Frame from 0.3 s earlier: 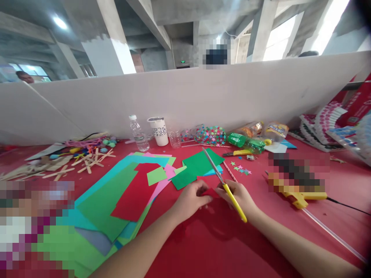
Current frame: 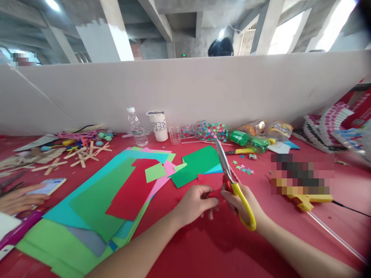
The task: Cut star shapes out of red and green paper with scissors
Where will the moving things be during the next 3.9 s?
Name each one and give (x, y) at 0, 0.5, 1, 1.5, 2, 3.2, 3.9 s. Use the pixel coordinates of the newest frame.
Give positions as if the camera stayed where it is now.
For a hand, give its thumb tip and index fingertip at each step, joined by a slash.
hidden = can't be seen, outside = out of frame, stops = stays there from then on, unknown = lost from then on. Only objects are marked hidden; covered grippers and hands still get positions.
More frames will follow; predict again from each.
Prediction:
yellow-handled scissors: (233, 182) (235, 183) (222, 197) stops
small red paper piece: (210, 183) (211, 184) (188, 164) (192, 167) stops
left hand: (221, 201)/(219, 204) (216, 189)/(215, 197) (190, 167)/(192, 173) (194, 170)/(194, 180) (194, 170)/(196, 179) (193, 170)/(195, 179) (190, 168)/(190, 176)
right hand: (221, 192)/(226, 199) (221, 190)/(230, 200) (214, 207)/(228, 210) (217, 204)/(227, 217) (218, 203)/(228, 218) (212, 203)/(229, 216) (213, 202)/(228, 215)

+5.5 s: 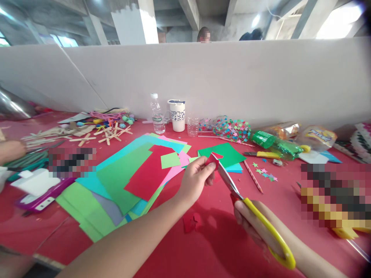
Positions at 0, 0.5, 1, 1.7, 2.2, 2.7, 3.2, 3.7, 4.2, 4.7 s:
small red paper piece: (213, 158) (213, 158) (208, 157) stops
left hand: (216, 163)/(213, 173) (216, 163)/(212, 173) (208, 157)/(205, 162) stops
right hand: (234, 200)/(240, 223) (234, 200)/(243, 223) (233, 197)/(246, 219) (229, 200)/(244, 218) (237, 204)/(240, 223) (236, 201)/(242, 223) (232, 200)/(248, 224) (233, 200)/(247, 223) stops

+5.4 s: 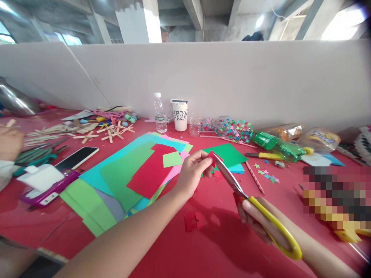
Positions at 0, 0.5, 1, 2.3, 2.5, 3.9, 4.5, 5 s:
small red paper piece: (213, 158) (217, 159) (216, 159) (209, 152) stops
right hand: (241, 200)/(245, 221) (240, 198)/(244, 221) (237, 198)/(246, 222) (233, 199)/(245, 219) (238, 199)/(243, 221) (236, 199)/(247, 221) stops

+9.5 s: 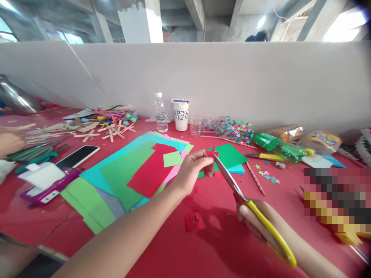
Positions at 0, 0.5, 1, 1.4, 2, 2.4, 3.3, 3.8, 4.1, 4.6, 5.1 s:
right hand: (239, 205)/(246, 224) (237, 203)/(247, 224) (238, 202)/(249, 226) (234, 202)/(249, 224) (234, 202)/(249, 225) (239, 201)/(246, 225) (239, 200)/(245, 223) (235, 200)/(248, 224) stops

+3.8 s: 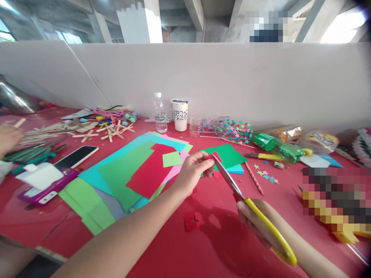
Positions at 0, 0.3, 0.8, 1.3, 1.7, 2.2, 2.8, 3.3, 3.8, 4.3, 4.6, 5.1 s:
small red paper piece: (215, 158) (215, 158) (214, 156) (212, 152) (211, 153) (211, 156) (208, 154) (212, 158) (214, 161) (215, 156) stops
left hand: (214, 161)/(213, 165) (214, 161)/(213, 165) (211, 158)/(209, 163) (212, 157)/(209, 161) (209, 155)/(207, 161) (209, 158)/(207, 161) (206, 156)/(204, 160) (211, 161)/(210, 163) (211, 163)/(212, 165) (214, 159)/(214, 162) (211, 157)/(212, 161) (212, 157)/(211, 162)

